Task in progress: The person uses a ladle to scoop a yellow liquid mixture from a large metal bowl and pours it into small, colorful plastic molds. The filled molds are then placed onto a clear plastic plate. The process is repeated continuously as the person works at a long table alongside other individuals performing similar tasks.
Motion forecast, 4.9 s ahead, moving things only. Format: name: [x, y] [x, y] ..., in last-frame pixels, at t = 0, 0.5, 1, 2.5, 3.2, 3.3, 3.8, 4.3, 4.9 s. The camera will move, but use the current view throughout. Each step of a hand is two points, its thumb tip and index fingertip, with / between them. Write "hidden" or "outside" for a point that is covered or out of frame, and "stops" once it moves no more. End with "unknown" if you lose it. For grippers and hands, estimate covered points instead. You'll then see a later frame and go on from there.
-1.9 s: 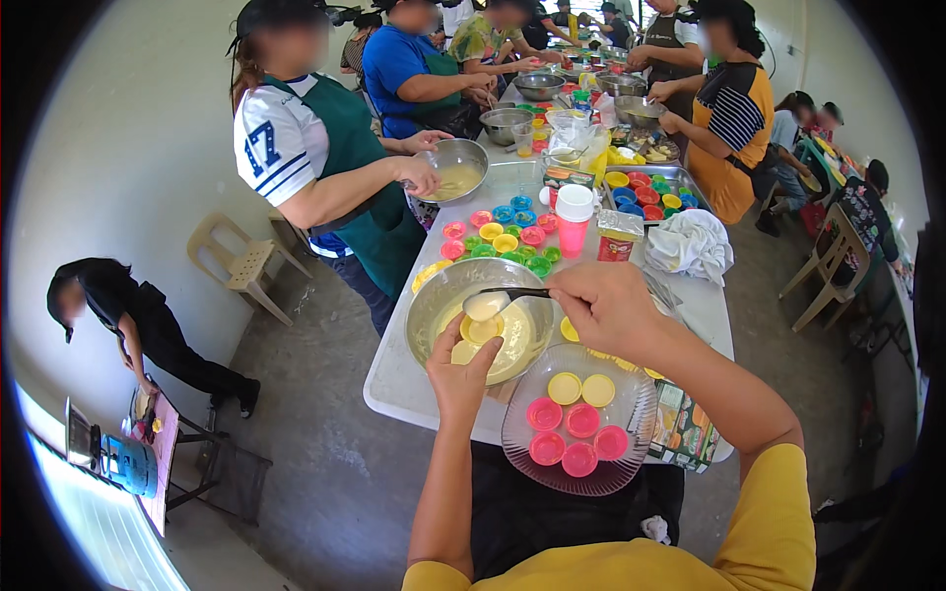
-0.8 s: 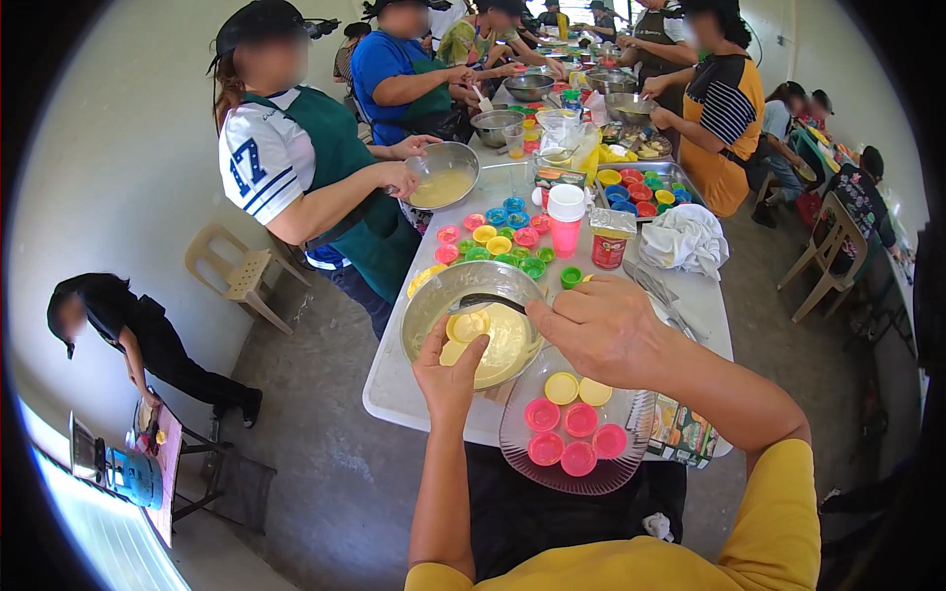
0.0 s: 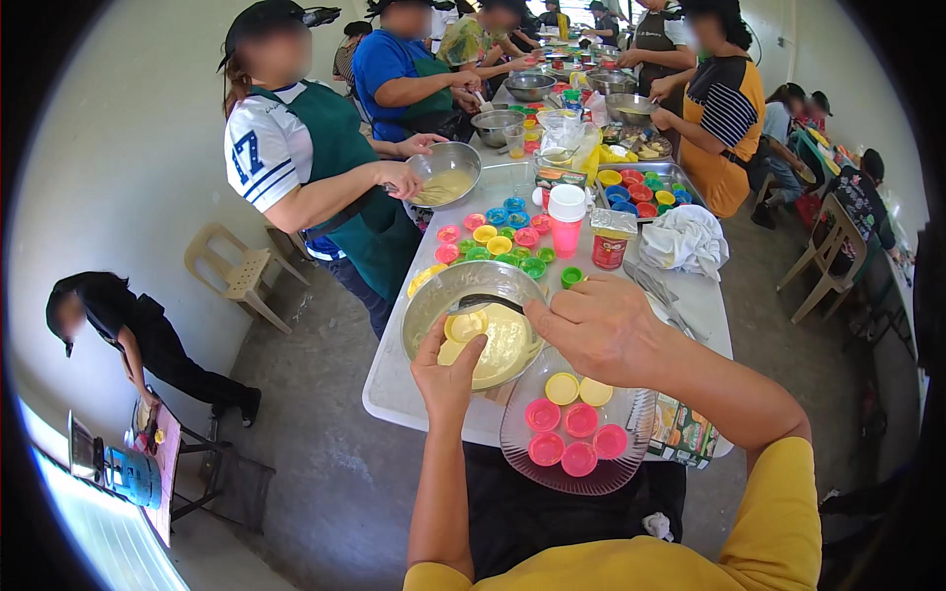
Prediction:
black plastic ladle: [486, 300] [493, 298] [506, 308] [550, 336] [525, 300] [511, 300] [486, 305] [479, 312] [482, 325]
yellow plastic mold: [466, 325] [466, 327] [461, 330] [445, 344] [467, 338] [470, 337] [467, 335] [464, 335] [474, 339]
left hand: [482, 338]/[449, 315] [479, 340]/[448, 315] [476, 342]/[447, 315] [462, 357]/[429, 331] [481, 353]/[450, 326] [485, 351]/[453, 324] [483, 349]/[451, 324] [480, 350]/[448, 324] [491, 355]/[455, 329]
right hand: [559, 338]/[545, 317] [559, 314]/[565, 312] [561, 288]/[557, 297] [591, 314]/[595, 325] [585, 281]/[582, 291] [570, 282]/[567, 287] [560, 336]/[545, 317] [574, 355]/[544, 326] [573, 352]/[549, 335]

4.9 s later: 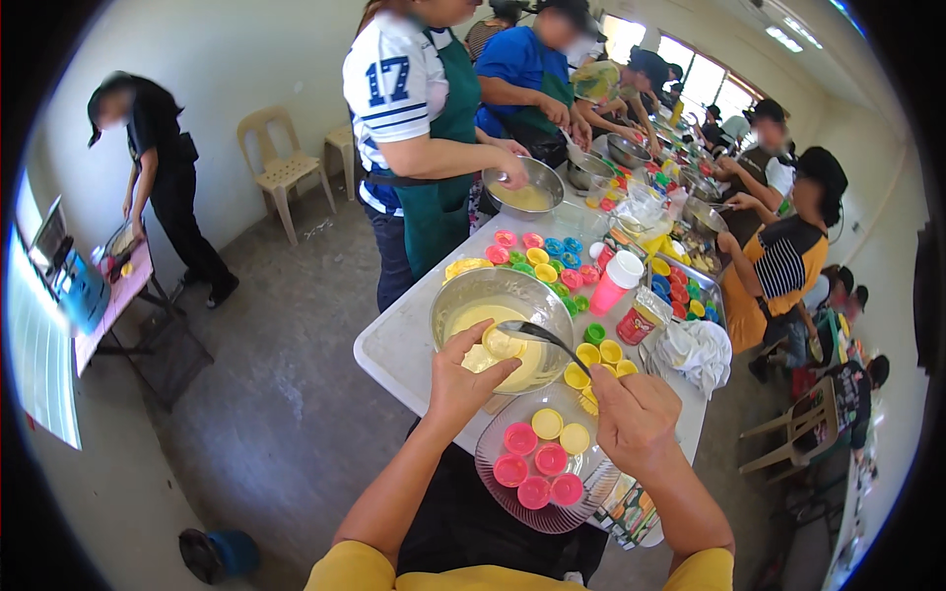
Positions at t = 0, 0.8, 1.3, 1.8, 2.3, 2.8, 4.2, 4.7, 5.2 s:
black plastic ladle: [540, 332] [549, 324] [558, 330] [565, 328] [561, 332] [563, 334] [564, 363] [546, 359] [539, 359]
yellow plastic mold: [504, 341] [507, 342] [513, 348] [508, 347] [503, 346] [505, 348] [494, 343] [485, 353] [488, 362]
left hand: [513, 363]/[491, 324] [514, 365]/[493, 327] [522, 369]/[499, 330] [517, 369]/[496, 330] [506, 367]/[491, 328] [512, 368]/[494, 330] [501, 363]/[484, 322] [490, 374]/[474, 330] [496, 384]/[479, 340]
right hand: [602, 393]/[597, 369] [607, 388]/[604, 363] [609, 393]/[610, 369] [611, 400]/[611, 374] [604, 410]/[607, 379] [601, 404]/[607, 375] [614, 374]/[605, 381] [575, 383]/[567, 366] [568, 382]/[562, 360]

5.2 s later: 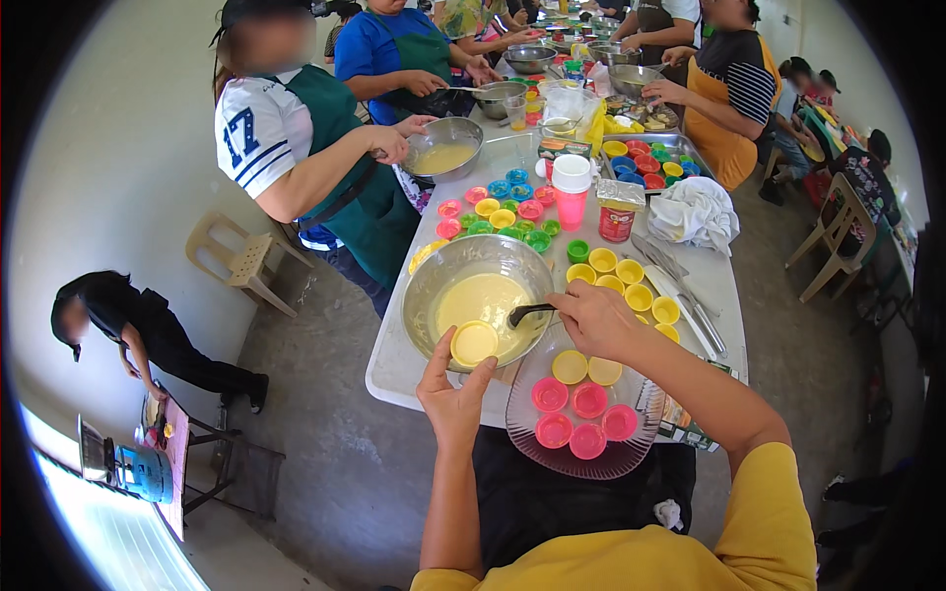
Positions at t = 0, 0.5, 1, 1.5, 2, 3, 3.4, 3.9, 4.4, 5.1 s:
yellow plastic mold: [475, 344] [522, 362] [572, 374] [606, 369] [631, 378] [648, 377] [647, 379] [625, 397] stops
pink plastic mold: [619, 423] [619, 423] [619, 423] [619, 423] [619, 423] [619, 423] [623, 423] [570, 438] [564, 443] [562, 444]
left hand: [492, 361]/[456, 328] [537, 384]/[504, 338] [575, 402]/[529, 343] [604, 415]/[559, 353] [531, 436]/[519, 408] [617, 442]/[616, 407] [615, 443]/[613, 408] [570, 462]/[563, 416] [565, 467]/[556, 423] [564, 469]/[555, 424]
right hand: [569, 319]/[552, 300] [568, 382]/[550, 292] [567, 408]/[565, 311] [605, 396]/[605, 310] [628, 401]/[629, 337] [649, 398]/[653, 331] [649, 399]/[653, 333] [626, 416]/[628, 352] stops

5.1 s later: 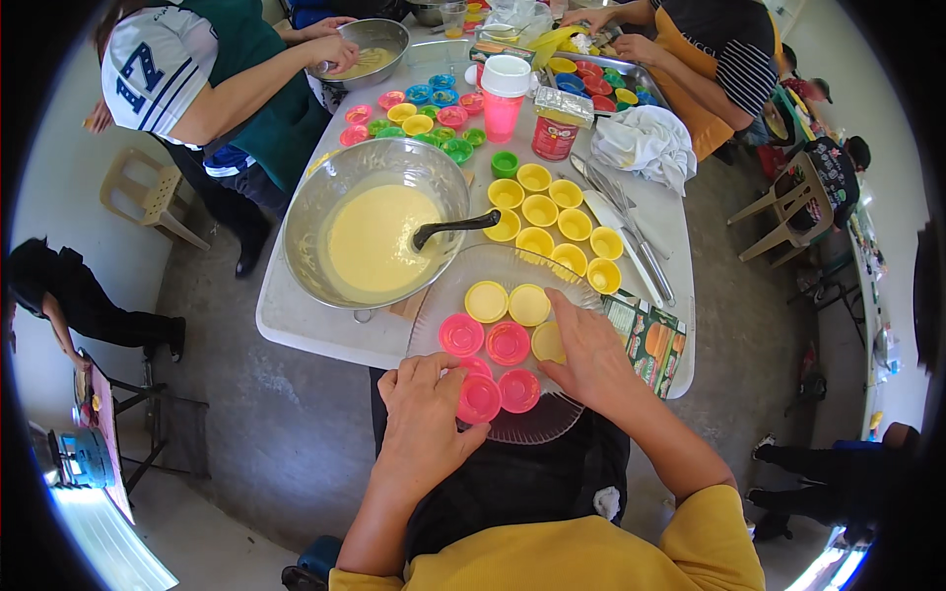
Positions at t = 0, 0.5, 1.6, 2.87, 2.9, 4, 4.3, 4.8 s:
pink plastic mold: [476, 399] [468, 396] [460, 398] [629, 335] [629, 334] [619, 321] stops
pink plastic mold: [507, 343] [504, 344] [500, 347] [654, 348] [653, 346] [650, 338] stops
left hand: [480, 428]/[467, 373] [471, 424]/[454, 371] [466, 427]/[446, 373] [611, 335]/[620, 315] [610, 335]/[619, 316] [472, 407]/[459, 363] stops
right hand: [547, 364]/[554, 292] [509, 358]/[505, 293] [502, 361]/[495, 293] [647, 361]/[679, 300] [645, 359]/[677, 299] [536, 399]/[509, 355] [533, 407]/[497, 360] [529, 410]/[499, 357]

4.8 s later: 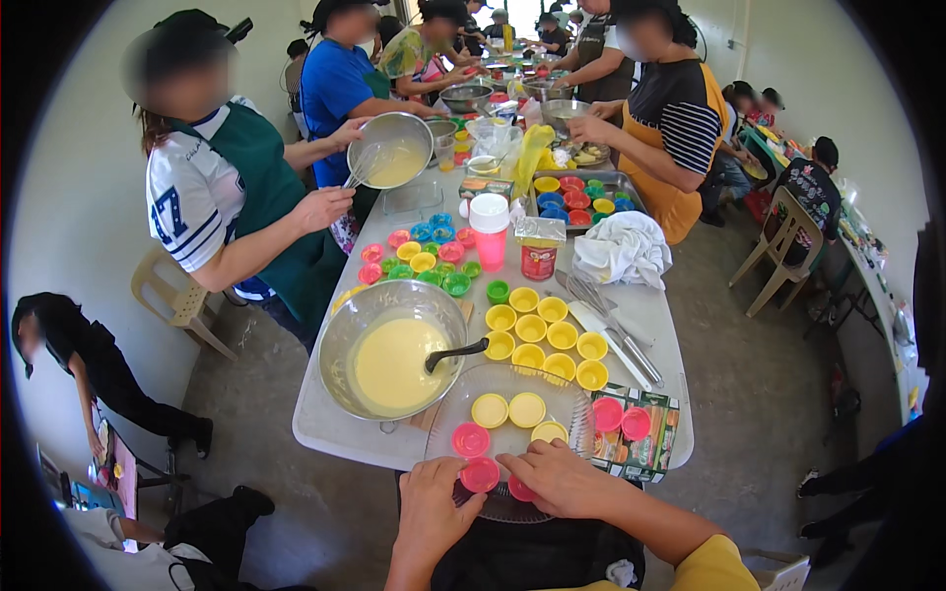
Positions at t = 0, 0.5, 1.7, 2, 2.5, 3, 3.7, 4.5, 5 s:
black plastic ladle: [452, 352] [452, 352] [442, 359] [428, 353] [415, 334] [397, 327] [419, 319] [445, 347] [463, 338]
pink plastic mold: [523, 485] [523, 467] [422, 475] [408, 472] [385, 474] [397, 471] [391, 475] [386, 464] [380, 442]
left hand: [483, 499]/[466, 466] [526, 498]/[493, 455] [450, 486]/[404, 463] [433, 484]/[389, 460] [412, 486]/[368, 462] [424, 485]/[379, 459] [418, 489]/[374, 464] [412, 476]/[365, 451] [403, 456]/[361, 429]
right hand: [533, 498]/[502, 458] [522, 490]/[514, 410] [485, 365]/[466, 353] [468, 354]/[465, 353] [448, 323]/[443, 322] [430, 326]/[423, 323] [455, 311]/[447, 307] [486, 321]/[476, 325] [508, 312]/[497, 314]

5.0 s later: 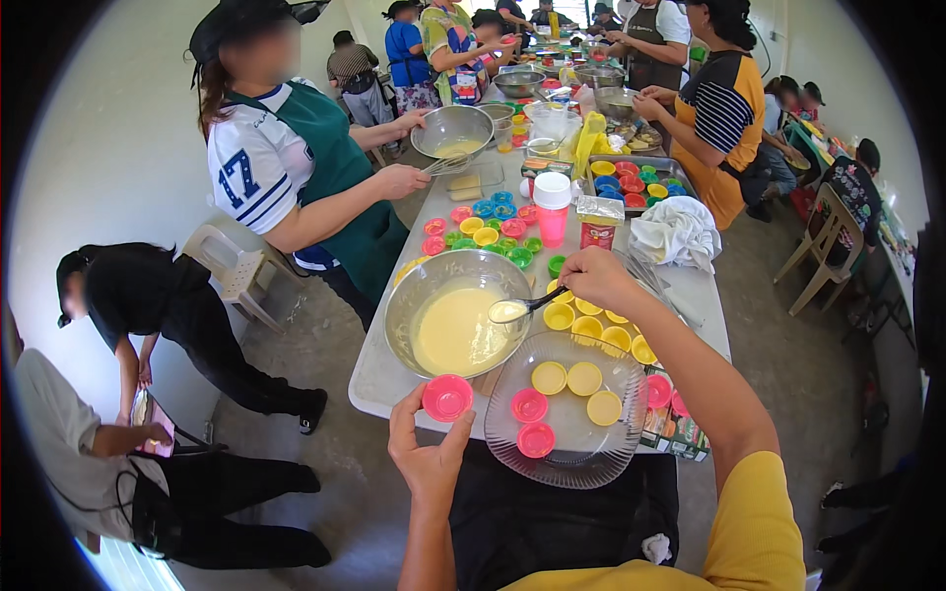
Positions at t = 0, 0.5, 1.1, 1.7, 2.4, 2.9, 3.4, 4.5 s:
black plastic ladle: [528, 306] [545, 305] [523, 290] [481, 291] [470, 286] [485, 301] [509, 297] [501, 306]
pink plastic mold: [446, 397] [449, 382] [452, 336] [462, 325] [458, 323] [459, 326] [447, 328] [426, 343]
left hand: [466, 414]/[427, 386] [466, 399]/[429, 373] [469, 351]/[434, 327] [478, 337]/[448, 314] [473, 336]/[443, 314] [473, 337]/[445, 312] [463, 342]/[431, 316] [444, 357]/[411, 332]
right hand: [571, 282]/[561, 284] [590, 280]/[580, 282] [570, 263]/[564, 270] [540, 296]/[533, 289] [533, 315]/[522, 297] [539, 279]/[533, 277] [559, 268]/[550, 271] [539, 282]/[536, 289]

